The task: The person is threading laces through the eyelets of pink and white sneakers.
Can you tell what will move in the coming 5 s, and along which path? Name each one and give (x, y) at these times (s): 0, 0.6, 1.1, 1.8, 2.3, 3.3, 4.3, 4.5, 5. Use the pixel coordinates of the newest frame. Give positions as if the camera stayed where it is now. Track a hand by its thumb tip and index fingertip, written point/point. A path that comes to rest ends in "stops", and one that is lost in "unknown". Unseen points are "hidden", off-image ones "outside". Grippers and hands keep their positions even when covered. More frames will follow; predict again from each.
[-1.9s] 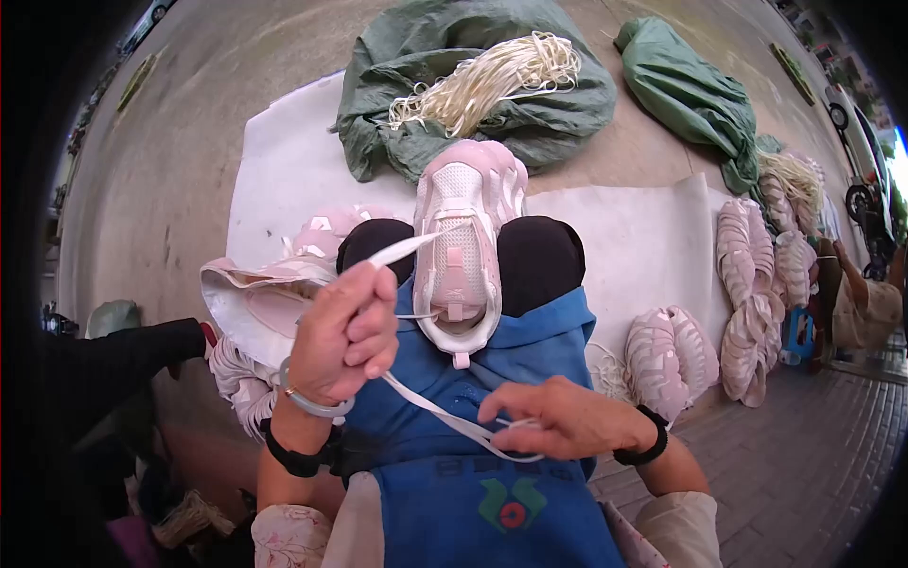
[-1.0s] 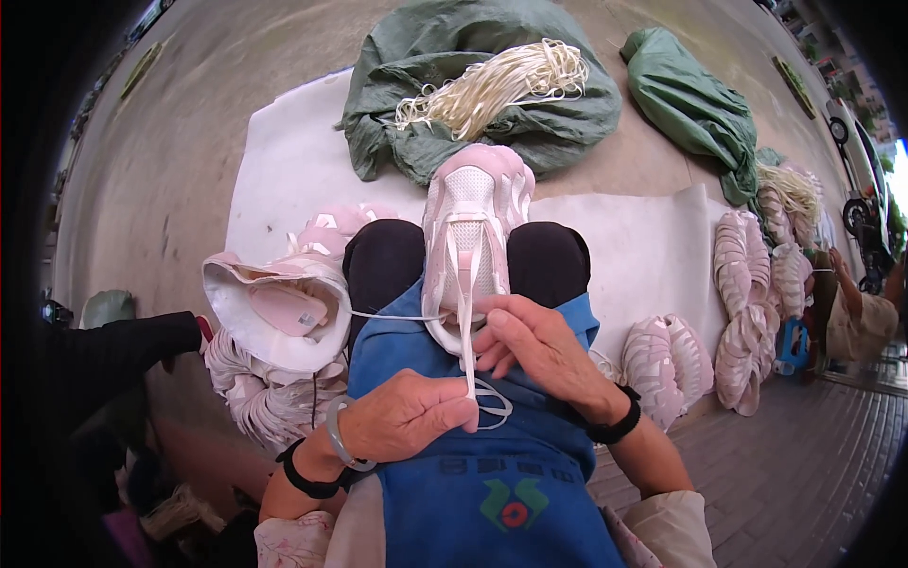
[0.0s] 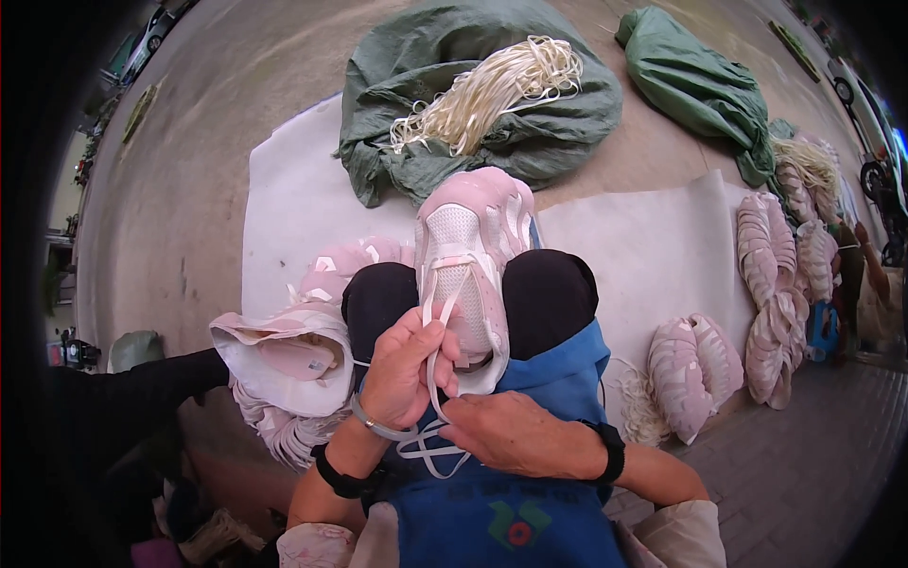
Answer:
white shoelace: (431, 364) (440, 335) (461, 343) (464, 348) (434, 312) (437, 280) (445, 280) stops
left hand: (431, 318)/(456, 310) (435, 340)/(444, 319) (474, 367)/(460, 342) (490, 393)/(479, 391) (356, 360)/(363, 393) (160, 386)/(162, 349) (405, 315)/(424, 328) (408, 315)/(421, 321) (408, 297)/(414, 282)
right hand: (448, 435)/(463, 423) (489, 328)/(482, 322) (494, 327)/(492, 325) (486, 310)/(487, 309) (553, 279)/(541, 300) (582, 260)/(585, 256) (509, 286)/(509, 281) (504, 268)/(506, 263) (507, 277)/(505, 270)

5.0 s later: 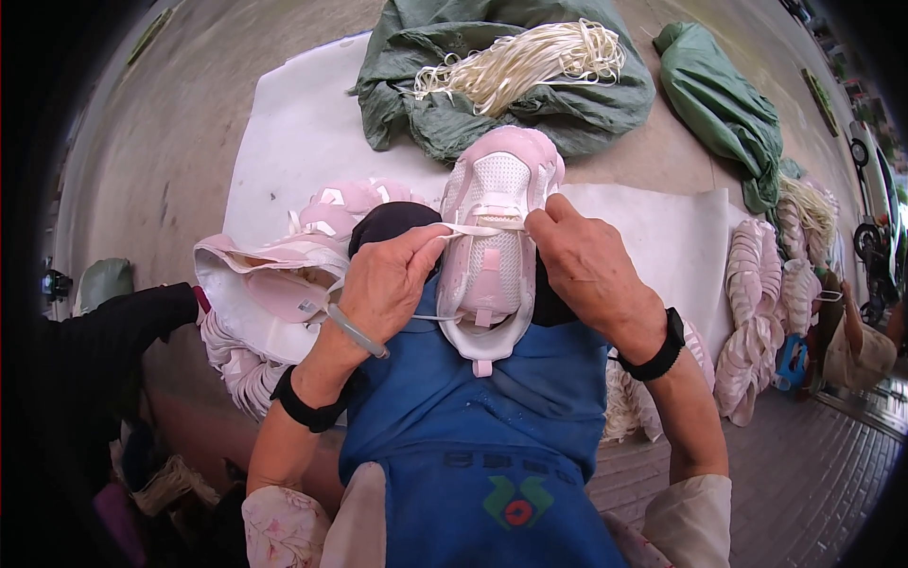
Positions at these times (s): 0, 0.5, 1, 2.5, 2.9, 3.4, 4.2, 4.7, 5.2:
white shoelace: (484, 230) (486, 228) (489, 225) (495, 219) (498, 220) (488, 225) (549, 333) (556, 369) (508, 332)
left hand: (436, 244)/(442, 230) (442, 232)/(442, 237) (452, 219)/(451, 235) (458, 245)/(466, 232) (470, 241)/(481, 231) (474, 454)/(478, 462) (521, 240)/(552, 264) (596, 423)/(579, 445) (558, 423)/(546, 435)
right hand: (544, 241)/(543, 234) (540, 228)/(544, 226) (541, 229)/(546, 228) (535, 265)/(529, 240) (521, 258)/(525, 249) (547, 504)/(536, 487) (772, 565)/outside (636, 348)/(621, 359) (510, 350)/(515, 346)

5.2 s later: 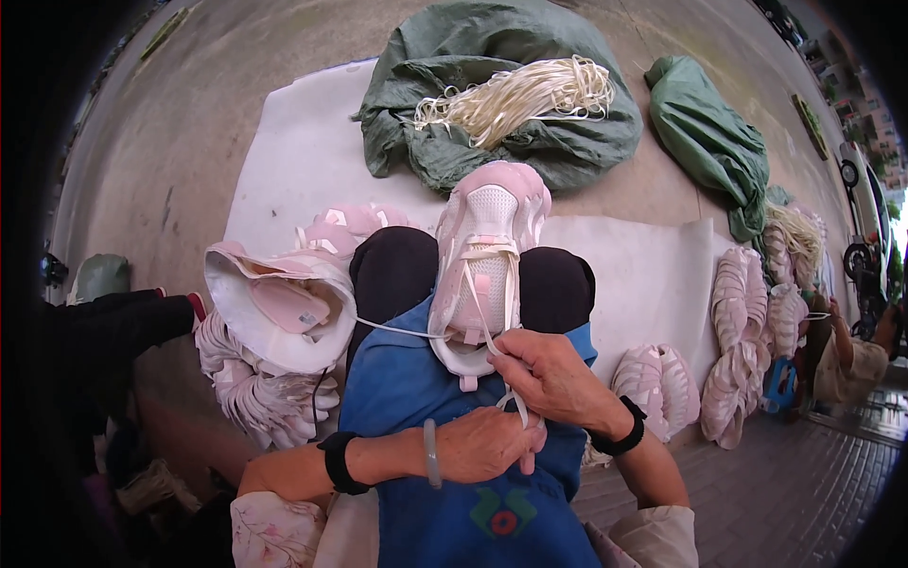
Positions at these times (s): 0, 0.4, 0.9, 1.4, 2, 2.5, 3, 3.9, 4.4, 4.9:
white shoelace: (494, 348) (495, 345) (501, 337) (495, 314) (499, 309) (489, 294) (494, 295) (495, 297) (511, 301) (504, 308)
left hand: (540, 433)/(528, 447) (459, 342)/(480, 345) (445, 339)/(468, 336) (465, 317)/(492, 309) (459, 319)/(486, 306) (456, 312)/(489, 310) (461, 316)/(493, 316) (460, 320)/(491, 317) (451, 318)/(487, 314) (451, 318)/(491, 317)
right hand: (495, 364)/(500, 361) (500, 358)/(507, 357) (516, 355)/(507, 336) (515, 331)/(510, 301) (526, 329)/(519, 301) (512, 259)/(513, 251) (519, 275)/(521, 257) (516, 275)/(519, 262) (523, 304)/(538, 280) (522, 352)/(513, 326)

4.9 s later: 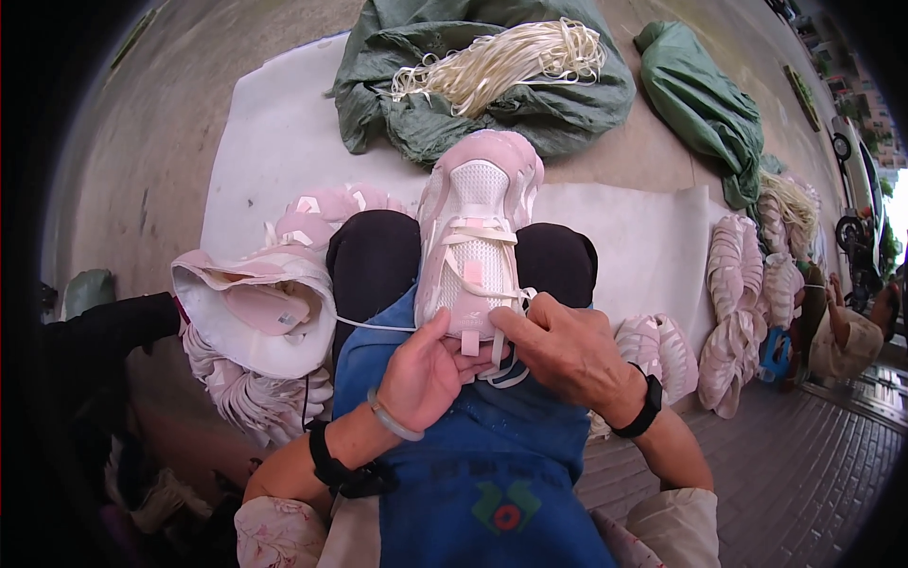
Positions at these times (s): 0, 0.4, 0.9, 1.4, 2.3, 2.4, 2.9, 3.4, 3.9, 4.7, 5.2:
white shoelace: (499, 297) (497, 297) (500, 302) (508, 286) (443, 361) (448, 362) (524, 356) (498, 366) (465, 380) (468, 253) (471, 254)
left hand: (441, 310)/(484, 303) (438, 309)/(479, 302) (441, 310)/(479, 301) (437, 305)/(482, 307) (458, 375)/(483, 383) (457, 388)/(489, 401) (570, 471)/(582, 483) (504, 477)/(530, 485) (455, 476)/(473, 462) (146, 311)/(158, 320) (104, 316)/(113, 286)
right hand: (520, 344)/(510, 318) (506, 348)/(514, 329) (498, 361)/(502, 339) (521, 318)/(529, 286) (477, 481)/(473, 469) (503, 440)/(487, 424) (480, 342)/(468, 283) (508, 335)/(506, 332) (511, 369)/(500, 358) (748, 261)/(740, 262) (647, 246)/(621, 258)

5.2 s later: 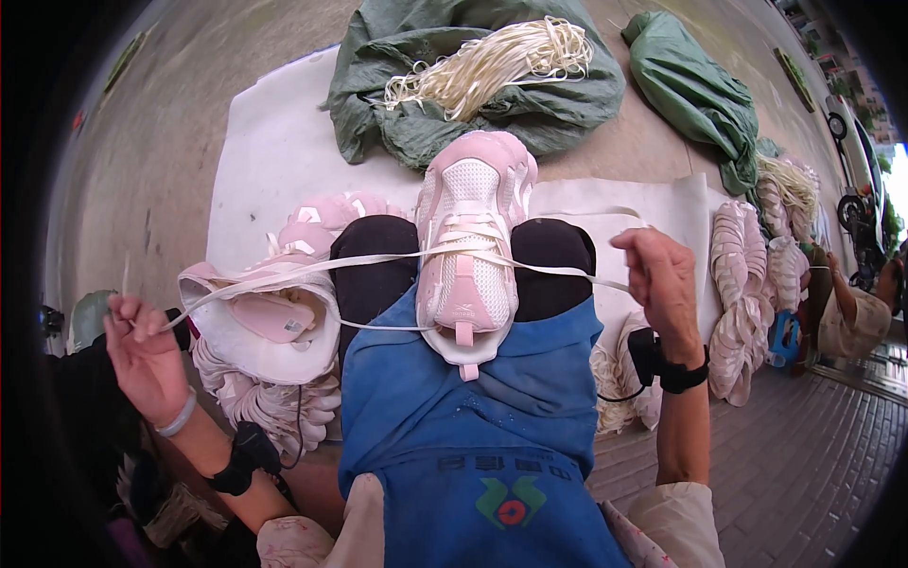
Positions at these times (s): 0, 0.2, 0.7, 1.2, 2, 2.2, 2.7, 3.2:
left hand: (118, 324)/(126, 295) (312, 261)/(336, 243) (452, 241)/(429, 244) (462, 255)/(455, 251) (409, 275)/(414, 259) (408, 279)/(410, 264) (369, 266)/(376, 253) (418, 294)/(420, 284)
right hand: (643, 235)/(618, 248) (544, 252)/(534, 253) (525, 264)/(539, 274) (527, 275)/(541, 277) (573, 250)/(574, 249) (586, 251)/(589, 247) (565, 306)/(565, 294) (555, 299)/(558, 293)

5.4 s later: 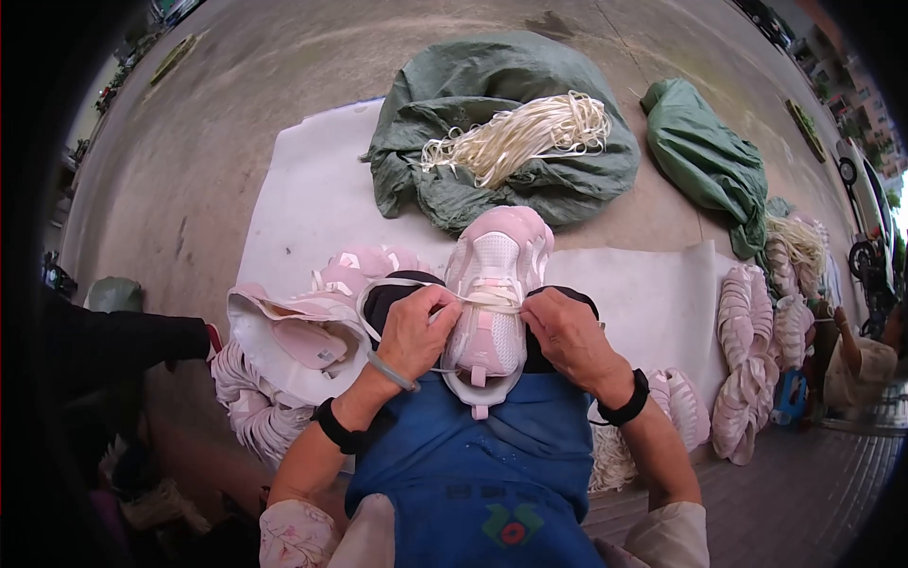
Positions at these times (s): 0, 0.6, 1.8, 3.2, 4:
white shoelace: (492, 298) (491, 297) (498, 285) (493, 391) (486, 359)
left hand: (457, 307)/(451, 304) (459, 343)/(454, 300) (472, 316)/(477, 302) (494, 417)/(490, 389) (469, 401)/(464, 377)
right hand: (526, 319)/(528, 312) (511, 353)/(538, 324) (529, 322)/(518, 299) (526, 416)/(516, 415) (506, 408)/(490, 394)

